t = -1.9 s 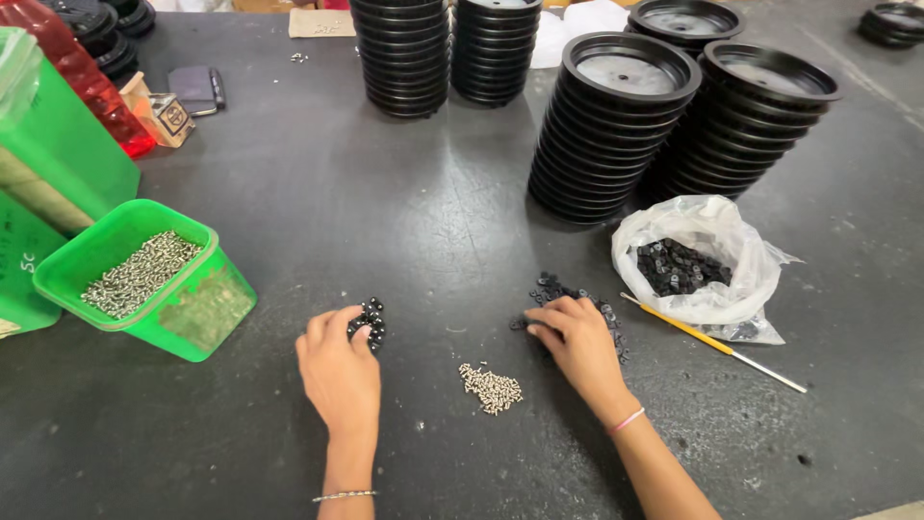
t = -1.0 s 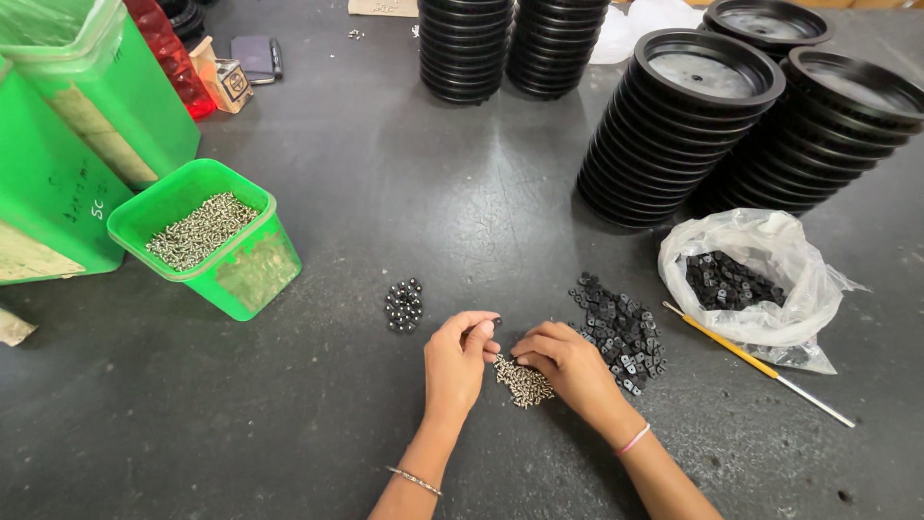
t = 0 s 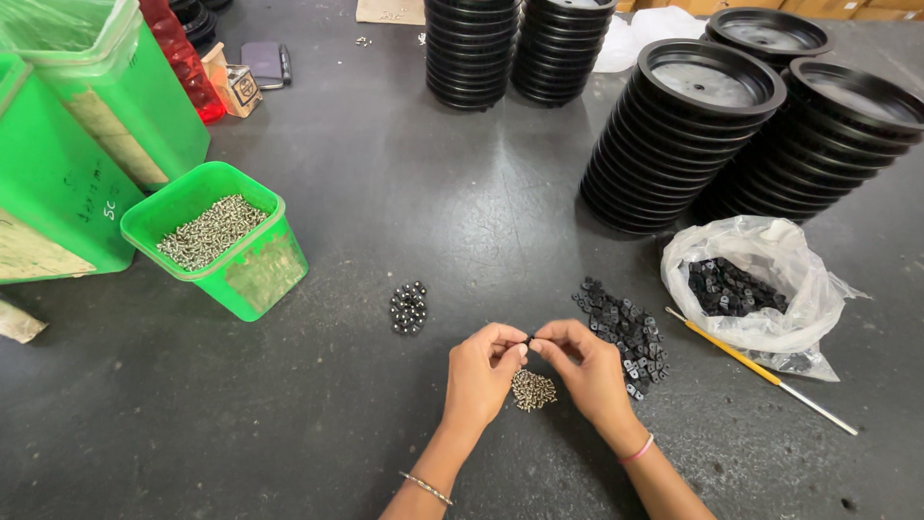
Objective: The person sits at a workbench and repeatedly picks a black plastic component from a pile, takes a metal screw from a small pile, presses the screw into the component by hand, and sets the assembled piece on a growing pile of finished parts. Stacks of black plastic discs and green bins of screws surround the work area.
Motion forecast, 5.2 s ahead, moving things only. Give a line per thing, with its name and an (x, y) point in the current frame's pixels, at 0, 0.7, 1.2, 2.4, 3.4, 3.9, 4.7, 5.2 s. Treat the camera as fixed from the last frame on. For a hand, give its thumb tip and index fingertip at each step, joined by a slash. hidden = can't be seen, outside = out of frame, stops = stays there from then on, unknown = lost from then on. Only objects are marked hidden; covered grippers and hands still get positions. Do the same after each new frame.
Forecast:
small black plastic component: (528, 339) (498, 320) (501, 327) (531, 347) hidden hidden hidden hidden
left hand: (521, 346)/(523, 340) (490, 322)/(492, 316) (500, 332)/(504, 317) (523, 355)/(522, 352) (446, 314)/(441, 294) (516, 341)/(511, 332) (514, 342)/(513, 334) (519, 348)/(518, 341)
right hand: (539, 347)/(542, 340) (522, 368)/(514, 354) (529, 352)/(528, 343) (543, 354)/(537, 340) (573, 338)/(578, 329) (541, 351)/(533, 336) stops

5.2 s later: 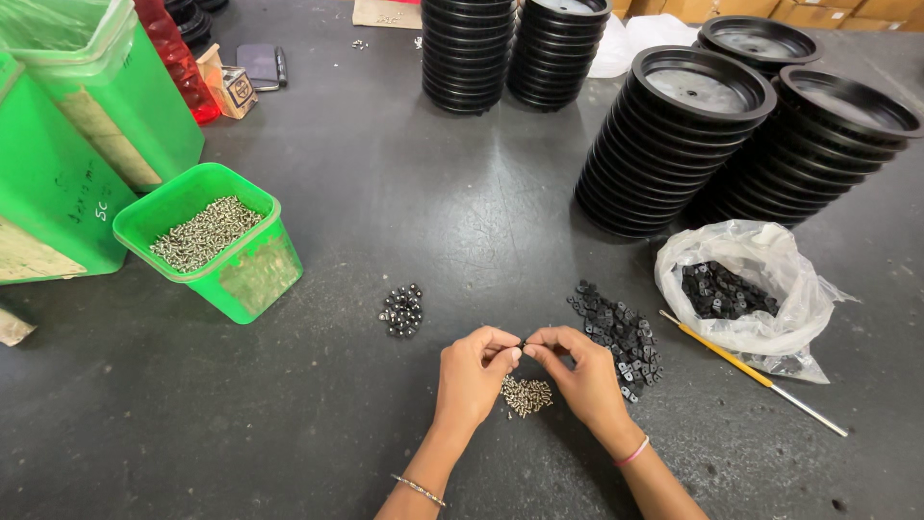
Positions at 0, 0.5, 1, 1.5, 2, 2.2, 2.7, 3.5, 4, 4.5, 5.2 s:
small black plastic component: (521, 345) (527, 347) (498, 330) (469, 312) (509, 336) (511, 337) (517, 342) hidden hidden hidden hidden
left hand: (514, 351)/(513, 343) (519, 353)/(520, 346) (458, 307)/(459, 301) (472, 319)/(477, 304) (505, 341)/(503, 337) (509, 344)/(506, 341) (512, 351)/(509, 346) (383, 307)/(380, 302) (429, 314)/(425, 303) (441, 319)/(438, 312) (486, 334)/(483, 324)
right hand: (532, 351)/(535, 342) (537, 352)/(532, 344) (504, 359)/(496, 343) (519, 355)/(515, 347) (524, 340)/(522, 334) (523, 341)/(521, 334) (526, 346)/(522, 336) (597, 308)/(597, 299) (561, 324)/(558, 305) (582, 388)/(572, 374) (530, 328)/(525, 314)

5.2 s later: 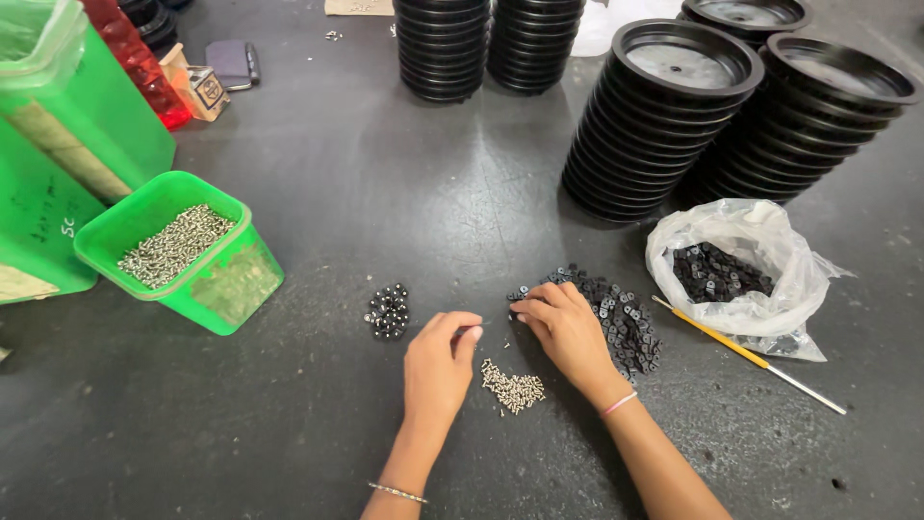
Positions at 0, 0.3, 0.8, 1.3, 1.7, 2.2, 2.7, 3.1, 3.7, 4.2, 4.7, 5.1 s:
small black plastic component: hidden (512, 322) (500, 324) (489, 321) (500, 325) (505, 327) (498, 317) (471, 309) (500, 327) (505, 329) (431, 304) hidden
left hand: (477, 329)/(474, 319) (492, 336)/(489, 322) (490, 329)/(483, 322) (489, 328)/(488, 319) (494, 332)/(494, 324) (498, 333)/(499, 327) (492, 326)/(491, 316) (474, 318)/(475, 304) (494, 333)/(492, 327) (502, 336)/(500, 332) (423, 308)/(419, 299) (421, 311)/(415, 294)
right hand: (522, 320)/(516, 306) (524, 329)/(520, 314) (517, 337)/(512, 318) (511, 341)/(509, 331) (511, 332)/(514, 323) (513, 332)/(517, 324) (510, 340)/(502, 323) (495, 363)/(487, 353) (510, 333)/(513, 325) (517, 334)/(510, 320) (564, 295)/(559, 279) (538, 324)/(548, 305)

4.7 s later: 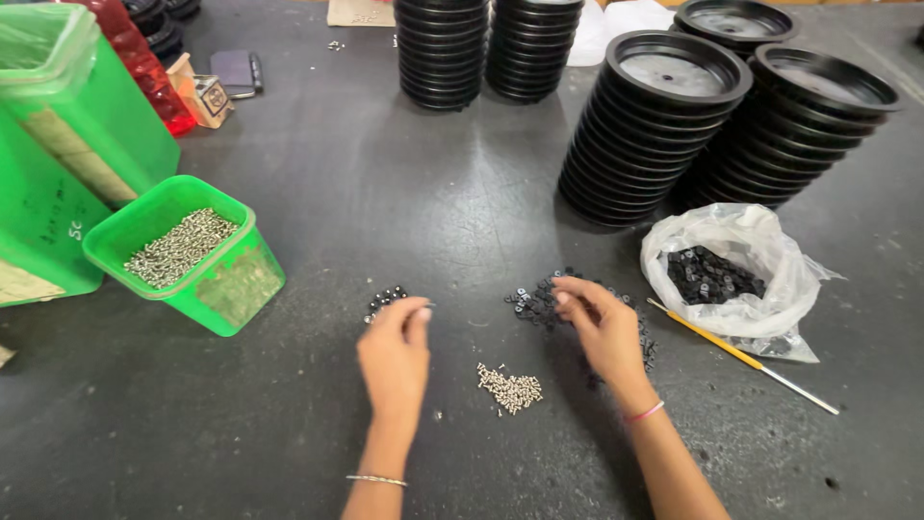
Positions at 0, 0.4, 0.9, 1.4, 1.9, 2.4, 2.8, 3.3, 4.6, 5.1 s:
left hand: (422, 310)/(419, 302) (421, 313)/(415, 297) (462, 326)/(461, 313) (502, 345)/(494, 330) (471, 322)/(474, 323) (487, 334)/(489, 326) (495, 338)/(496, 333) (500, 341)/(503, 336) (495, 338)/(492, 330) (503, 342)/(499, 338)
right hand: (561, 298)/(556, 282) (536, 327)/(545, 308) (543, 326)/(543, 315) (514, 347)/(510, 338) (508, 371)/(501, 360) (510, 339)/(510, 329) (509, 339)/(511, 329) (516, 338)/(512, 328) (529, 332)/(523, 325) (518, 337)/(511, 328)

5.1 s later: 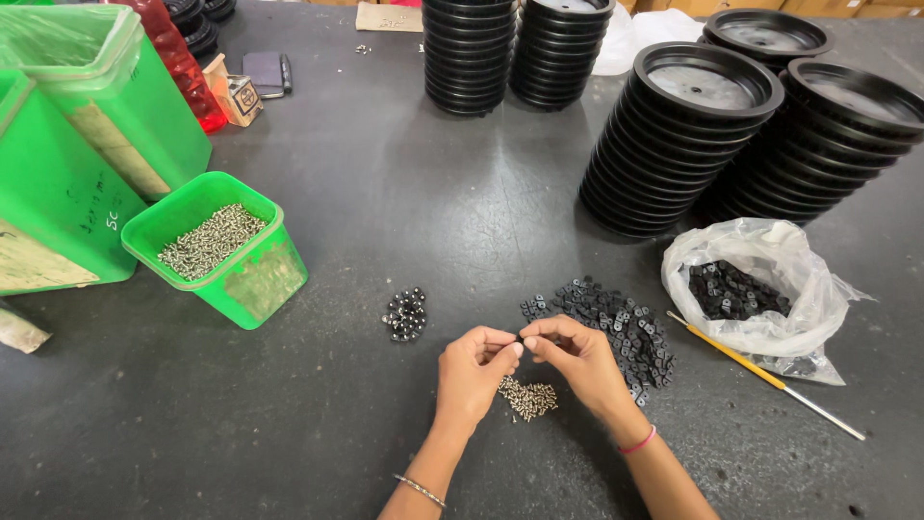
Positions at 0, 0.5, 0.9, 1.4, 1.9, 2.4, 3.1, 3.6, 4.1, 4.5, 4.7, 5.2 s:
small black plastic component: (520, 341) (523, 343) (525, 343) (532, 347) hidden hidden (442, 309) hidden hidden hidden hidden hidden
small black plastic component: hidden hidden hidden hidden hidden hidden hidden hidden hidden (511, 340) (483, 323) (483, 322)
left hand: (518, 348)/(514, 344) (519, 350)/(519, 345) (519, 350)/(518, 346) (528, 356)/(527, 351) (530, 348)/(523, 347) (525, 355)/(524, 350) (432, 314)/(432, 307) (470, 326)/(467, 309) (493, 336)/(492, 319) (507, 344)/(502, 334) (481, 328)/(479, 314) (477, 325)/(479, 312)
right hand: (533, 344)/(526, 334) (533, 347)/(527, 335) (537, 348)/(527, 336) (541, 348)/(539, 344) (543, 345)/(542, 342) (539, 348)/(541, 346) (575, 311)/(571, 303) (541, 328)/(544, 320) (534, 330)/(527, 317) (522, 342)/(519, 334) (513, 377)/(510, 358) (512, 357)/(510, 346)

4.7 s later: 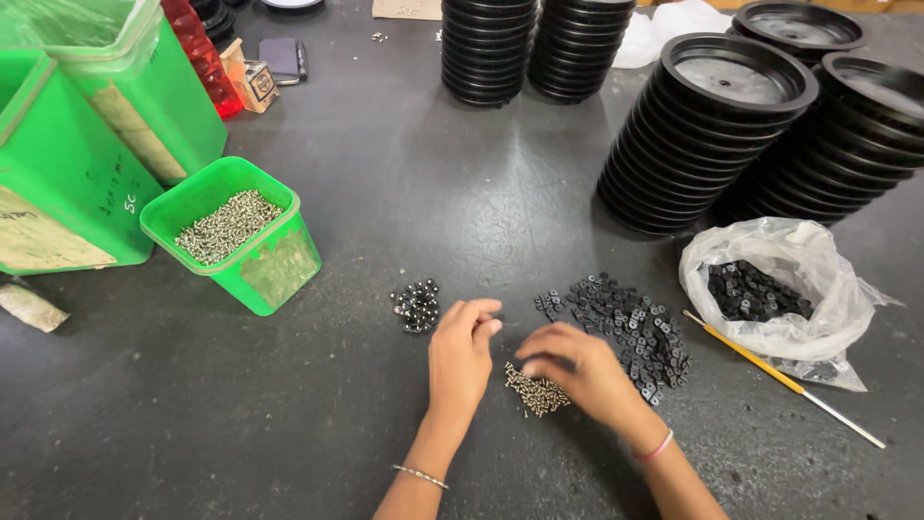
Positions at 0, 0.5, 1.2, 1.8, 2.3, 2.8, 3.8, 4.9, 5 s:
small black plastic component: (495, 316) (496, 315) (500, 321) (502, 322) (516, 328) (528, 332) (542, 342) (518, 327) (520, 328)
left hand: (493, 322)/(492, 308) (490, 319)/(491, 306) (495, 324)/(494, 315) (496, 325)/(494, 316) (511, 335)/(511, 324) (521, 338)/(519, 331) (535, 351)/(536, 341) (515, 335)/(520, 324) (516, 336)/(521, 324)
right hand: (524, 371)/(521, 353) (523, 352)/(522, 341) (537, 419)/(528, 403) (532, 424)/(529, 417) (561, 342)/(551, 324) (550, 339)/(547, 331) (549, 348)/(545, 337) (581, 339)/(577, 328) (580, 339)/(576, 328)

